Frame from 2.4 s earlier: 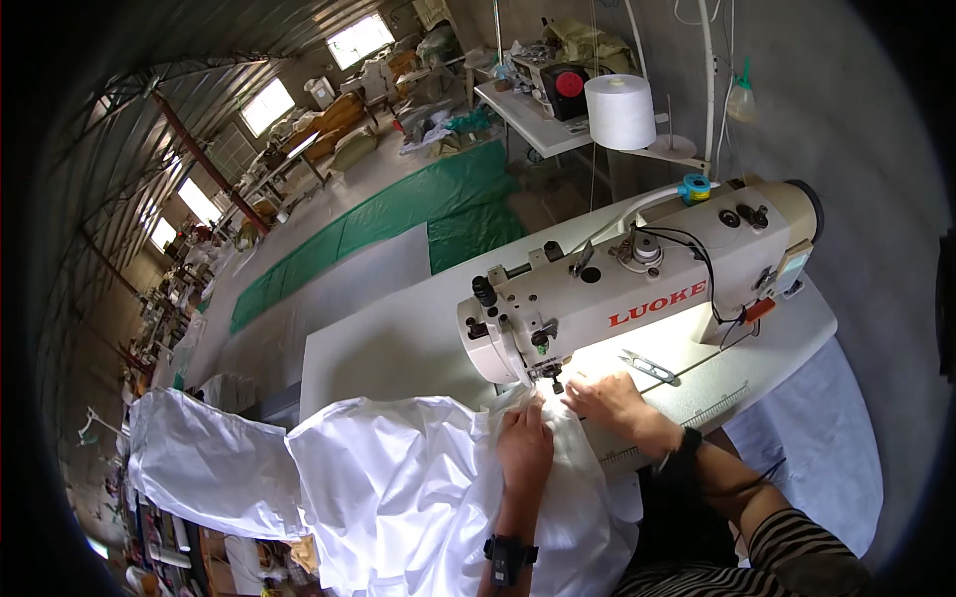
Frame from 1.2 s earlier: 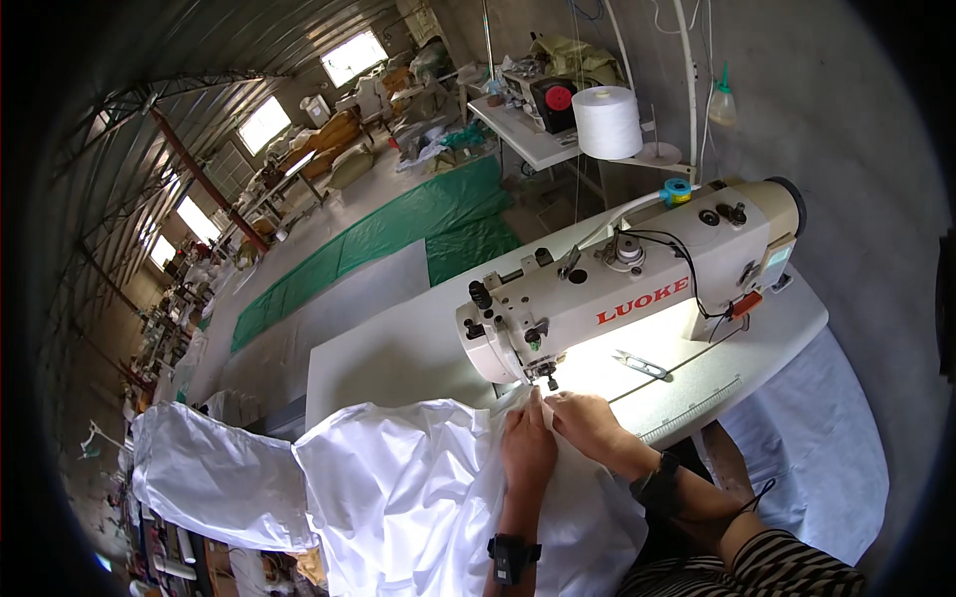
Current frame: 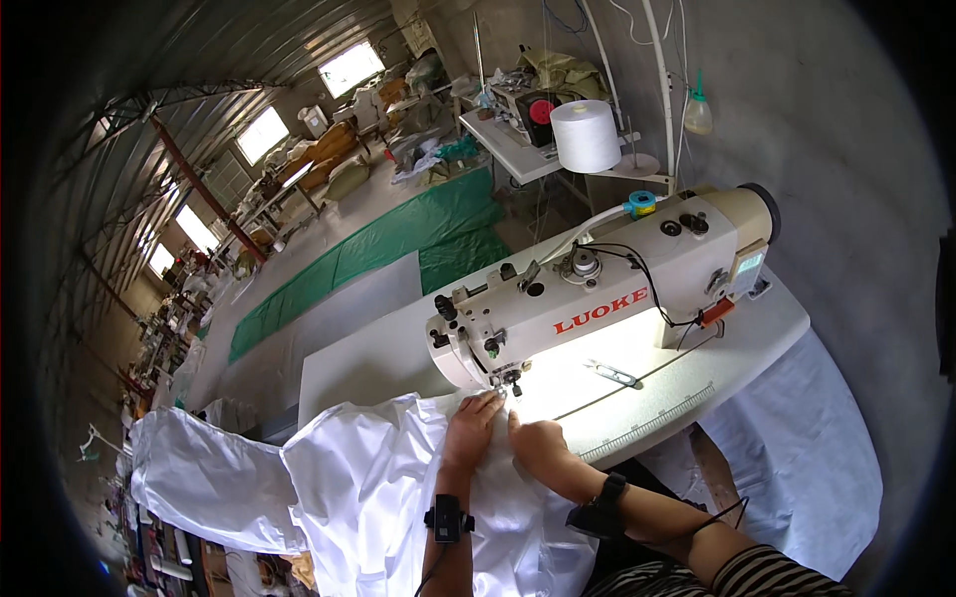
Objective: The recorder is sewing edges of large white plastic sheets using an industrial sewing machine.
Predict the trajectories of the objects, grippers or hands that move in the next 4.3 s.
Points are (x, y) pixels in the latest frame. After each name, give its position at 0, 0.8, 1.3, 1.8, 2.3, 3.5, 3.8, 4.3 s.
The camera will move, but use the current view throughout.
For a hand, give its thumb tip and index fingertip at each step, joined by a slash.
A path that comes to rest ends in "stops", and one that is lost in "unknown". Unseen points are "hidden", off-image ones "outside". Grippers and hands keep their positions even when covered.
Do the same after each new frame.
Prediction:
large white plastic sheet: (411, 500) (437, 514) (439, 516) (438, 517) (440, 516) (436, 516) (434, 514) (432, 509)
left hand: (491, 413)/(499, 399) (518, 570)/(509, 562) (535, 576)/(505, 557) (516, 580)/(506, 574) (546, 585)/(541, 580) (569, 573)/(566, 570) (571, 577)/(566, 570) (580, 570)/(578, 565)
right hand: (523, 438)/(512, 410) (605, 537)/(609, 529) (562, 591)/(559, 582) (567, 596)/(568, 587) outside outside/(594, 596) outside/(587, 596) (559, 497)/(555, 476)

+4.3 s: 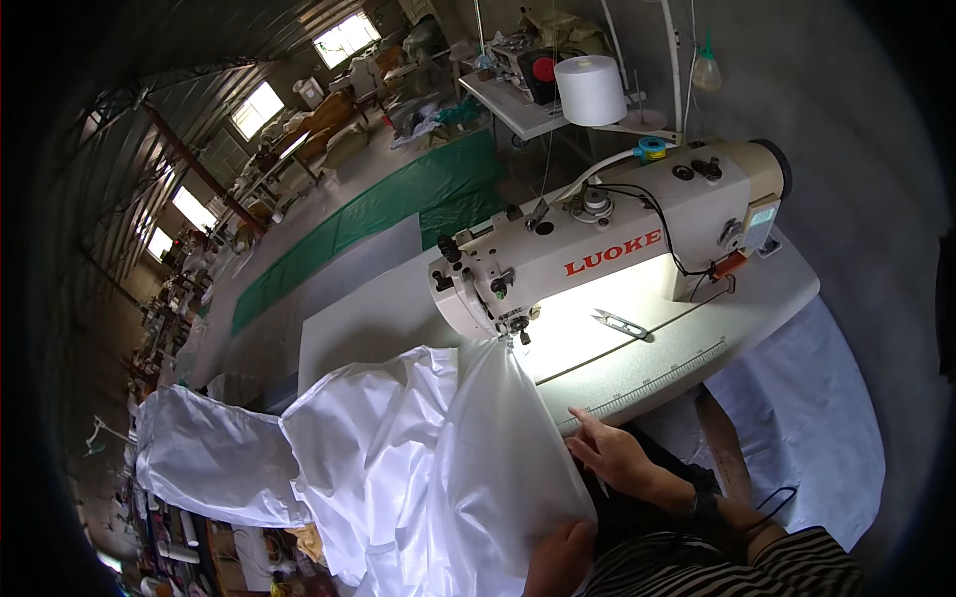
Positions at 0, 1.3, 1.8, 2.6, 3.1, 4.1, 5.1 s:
large white plastic sheet: (436, 470) (420, 445) (428, 460) (432, 467) (438, 466) (426, 463) (414, 434)
left hand: (591, 535)/(588, 529) (455, 454)/(449, 445) (513, 521)/(501, 513) (547, 559)/(533, 552) (555, 558)/(544, 550) (576, 552)/(574, 547) (441, 477)/(402, 459)
right hand: (568, 456)/(563, 435) (559, 469)/(573, 456) (590, 535)/(589, 527) (568, 557)/(575, 550) (617, 536)/(630, 519) (531, 523)/(519, 517) (547, 433)/(538, 397)

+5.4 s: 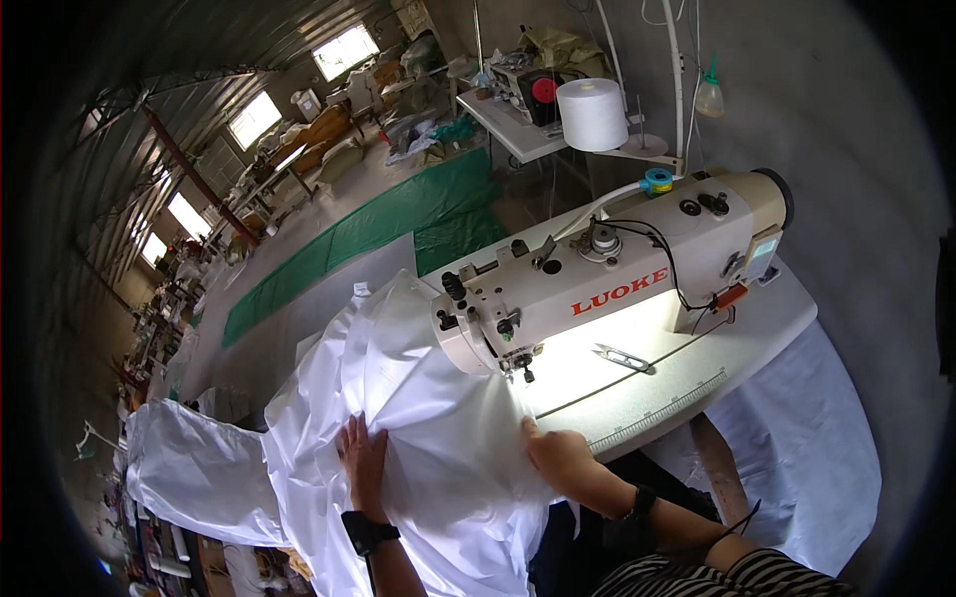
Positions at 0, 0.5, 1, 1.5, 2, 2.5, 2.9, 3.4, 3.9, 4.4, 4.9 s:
large white plastic sheet: (403, 440) (406, 455) (420, 465) (417, 478) (411, 473) (407, 457) (396, 452) (396, 468) (401, 461) stops
left hand: (384, 435)/(358, 417) (451, 517)/(429, 514) (512, 575)/(514, 572) (572, 568)/(571, 565) (580, 572)/(578, 565) (524, 544)/(510, 528) (419, 434)/(398, 414) (515, 511)/(499, 507) (566, 519)/(565, 503) (568, 527)/(573, 510) (556, 526)/(560, 507)
right hand: (539, 448)/(534, 416) (578, 502)/(592, 463) (616, 565)/(618, 560) (598, 589)/(612, 578) (575, 493)/(558, 476) (561, 500)/(551, 462) (532, 446)/(528, 411) (537, 437)/(536, 411) (578, 481)/(570, 493) (575, 477)/(574, 468) (559, 477)/(550, 453)

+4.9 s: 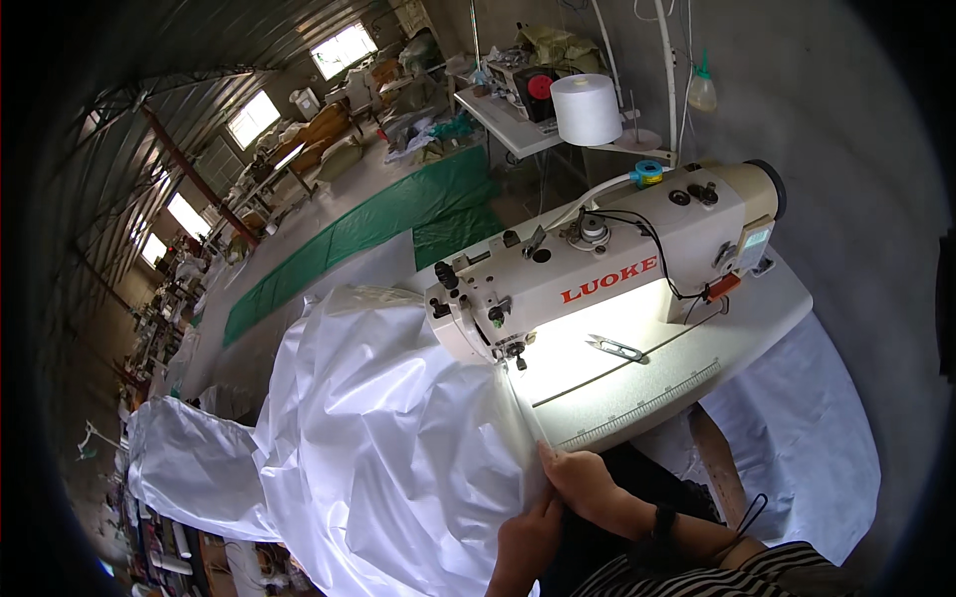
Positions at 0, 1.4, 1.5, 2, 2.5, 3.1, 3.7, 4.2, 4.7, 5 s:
large white plastic sheet: (396, 445) (385, 439) (386, 438) (378, 442) (372, 447) (378, 442) (322, 575) (211, 571) (315, 253) (378, 263)
metal thread snips: (617, 349) (617, 349) (617, 349) (604, 348) (529, 399) hidden hidden (603, 404) (624, 379) (630, 366)
left hand: (551, 517)/(555, 497) (510, 432)/(513, 410) (509, 432)/(512, 410) (482, 391)/(479, 375) (462, 452)/(462, 431) (415, 533)/(384, 519) (374, 538)/(337, 516) (216, 434)/(188, 397) (309, 414)/(298, 393) (409, 562)/(398, 551)
right hand: (555, 467)/(545, 443) (535, 346)/(540, 355) (542, 351)/(550, 354) (607, 362)/(617, 332) (533, 407)/(543, 393) (461, 470)/(466, 466) (532, 488)/(535, 486) (594, 401)/(601, 412) (619, 384)/(613, 387) (627, 373)/(619, 363)

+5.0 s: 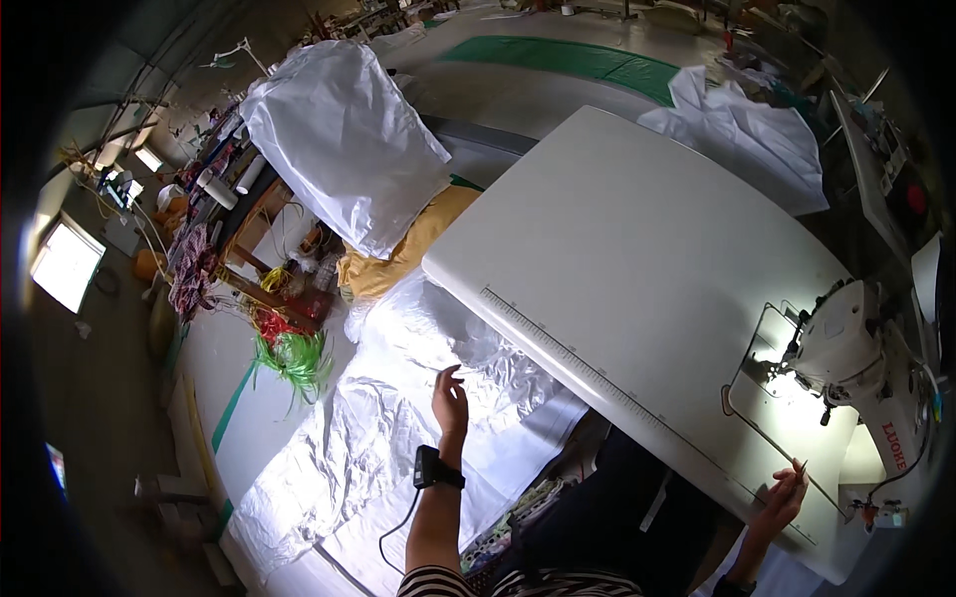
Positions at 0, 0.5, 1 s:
left hand: (458, 384)/(461, 366) (560, 386)/(554, 377) (557, 409)/(554, 404)

